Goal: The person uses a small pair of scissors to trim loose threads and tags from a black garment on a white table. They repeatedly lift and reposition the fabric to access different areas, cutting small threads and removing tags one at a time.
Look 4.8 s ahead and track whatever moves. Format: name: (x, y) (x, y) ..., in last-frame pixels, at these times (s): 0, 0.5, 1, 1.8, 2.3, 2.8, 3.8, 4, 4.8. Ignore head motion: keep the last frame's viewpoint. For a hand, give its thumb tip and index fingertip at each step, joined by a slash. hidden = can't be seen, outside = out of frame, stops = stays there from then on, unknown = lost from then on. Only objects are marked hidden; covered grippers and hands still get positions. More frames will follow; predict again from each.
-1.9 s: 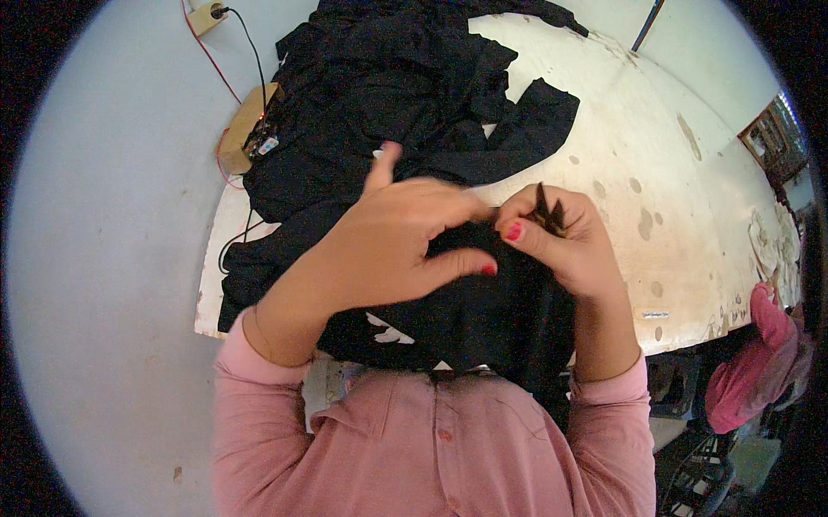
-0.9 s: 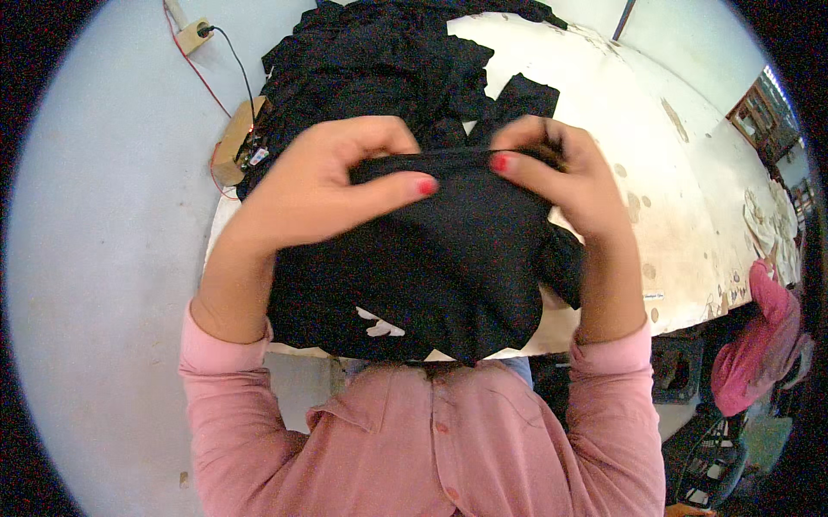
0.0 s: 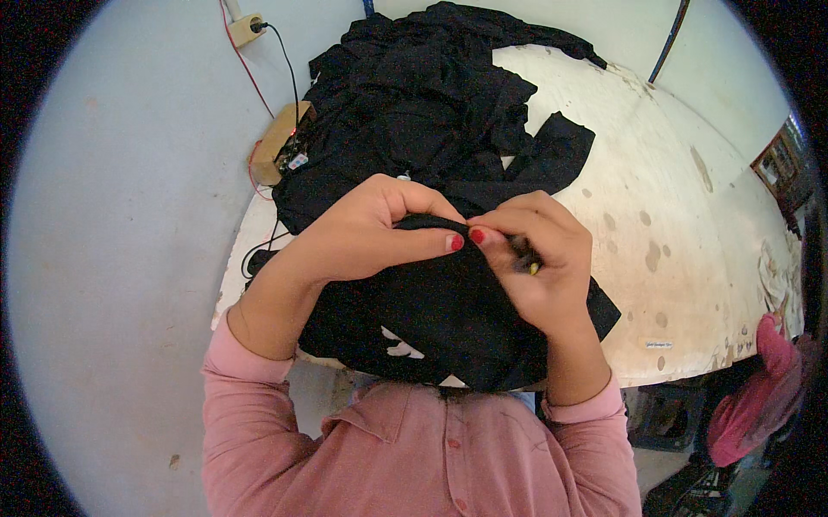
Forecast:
black garment with white print: (433, 308) (441, 303) (441, 302) (442, 305) (442, 291) (413, 281) (444, 310) (443, 309) (440, 320)
small thread snips: (524, 255) (578, 280) (516, 221) (508, 222) (542, 249) (609, 238) (545, 239) (554, 246) (516, 256)
left hand: (453, 248)/(461, 235) (465, 229)/(473, 238) (469, 206)/(482, 216) (480, 205)/(488, 218) (429, 183)/(432, 185) (286, 180)/(284, 168) (499, 225)/(503, 205) (498, 212)/(505, 215) (497, 256)/(501, 268)
right hand: (480, 234)/(481, 220) (540, 272)/(531, 251) (520, 240)/(527, 195) (518, 238)/(517, 197) (506, 263)/(506, 223) (585, 236)/(587, 234) (504, 248)/(497, 229) (511, 254)/(504, 228) (509, 268)/(500, 223)

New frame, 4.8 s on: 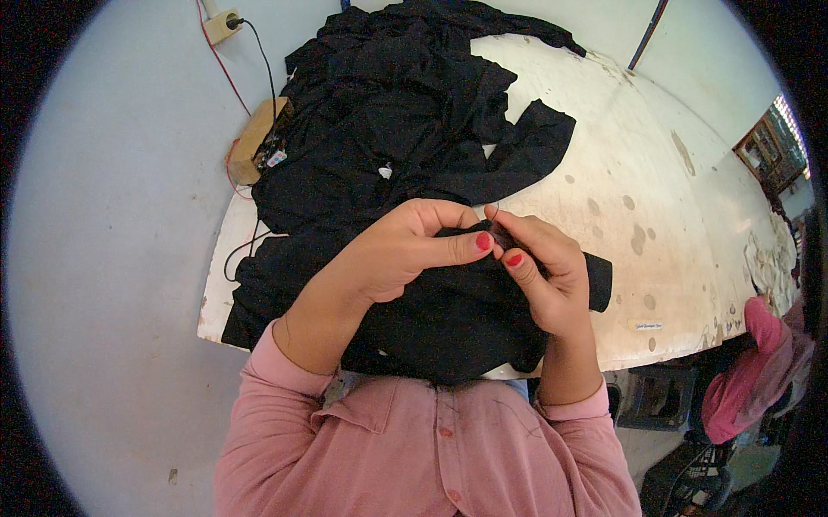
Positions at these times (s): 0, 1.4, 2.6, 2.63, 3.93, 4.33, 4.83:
black garment with white print: (433, 310) (426, 285) (436, 264) (445, 265) (415, 250) (399, 259) (404, 262)
small thread snips: (507, 242) (542, 253) (666, 204) (688, 205) (632, 188) (632, 211) (609, 218)
left hand: (488, 242)/(492, 254) (396, 146)/(407, 149) (319, 174)/(310, 173) (286, 160)/(279, 158) (276, 146)/(272, 140) (299, 162)/(287, 137) (309, 172)/(306, 157)
right hand: (500, 254)/(489, 209) (492, 262)/(499, 254) (628, 213)/(631, 191) (659, 209)/(665, 187) (587, 199)/(585, 185) (595, 224)/(589, 210) (571, 224)/(569, 201)

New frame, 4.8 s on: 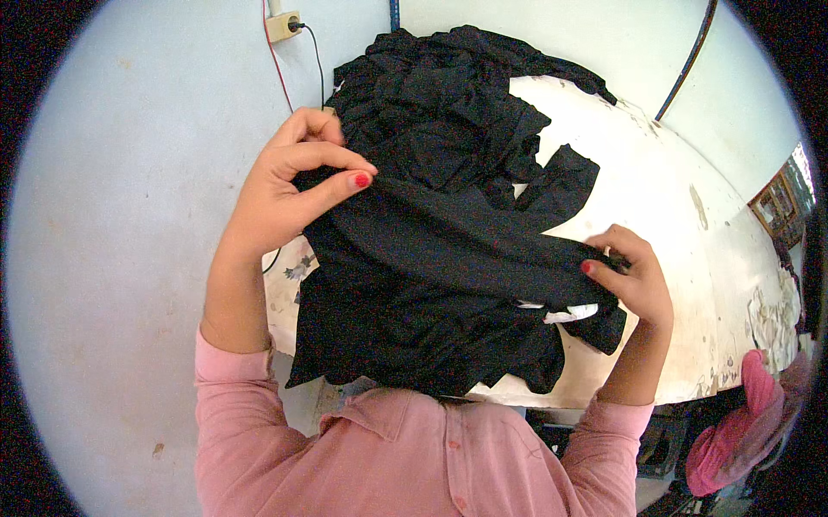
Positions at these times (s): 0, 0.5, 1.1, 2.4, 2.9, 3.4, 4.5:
black garment with white print: (433, 278) (439, 273) (444, 315) (488, 278) (459, 313) (475, 289) (421, 281)
small thread snips: (618, 260) (613, 253) (584, 247) (656, 238) (515, 382) (609, 340) (671, 316)
left hand: (363, 183)/(362, 169) (361, 152)/(362, 154) (447, 221)/(449, 162) (320, 169)/(326, 188) (523, 266)/(516, 242) (379, 258)/(380, 249) (185, 168)/(198, 160)
right hand: (584, 263)/(584, 242) (568, 277)/(565, 253) (551, 259)/(552, 248) (625, 233)/(613, 229) (488, 389)/(484, 381) (583, 342)/(584, 323) (663, 322)/(671, 318)

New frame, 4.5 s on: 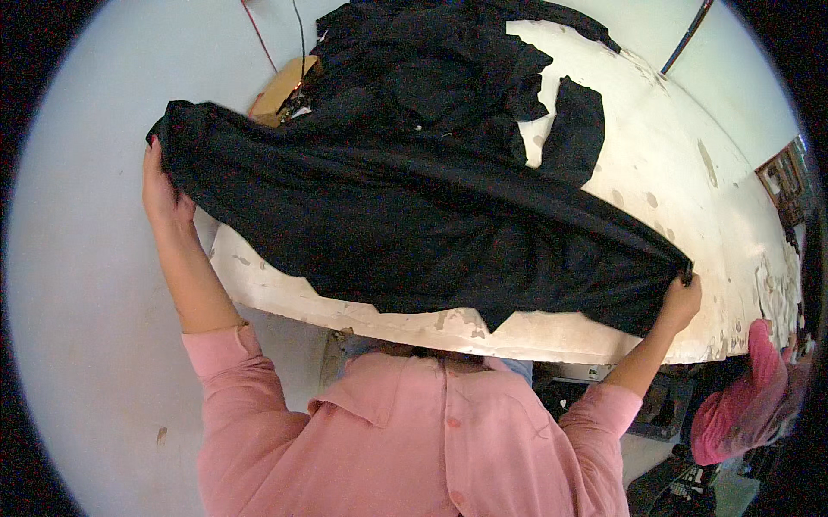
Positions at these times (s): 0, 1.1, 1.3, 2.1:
black garment with white print: (420, 226) (478, 178) (478, 162) (480, 227)
small thread snips: (687, 274) (694, 216) (673, 224) (589, 252)
left hand: (163, 136)/(176, 125) (266, 98)/(291, 65) (165, 72)/(167, 35) (368, 241)/(355, 238)
right hand: (679, 280)/(686, 277) (728, 175)/(728, 168) (739, 228)/(751, 214) (596, 259)/(592, 229)

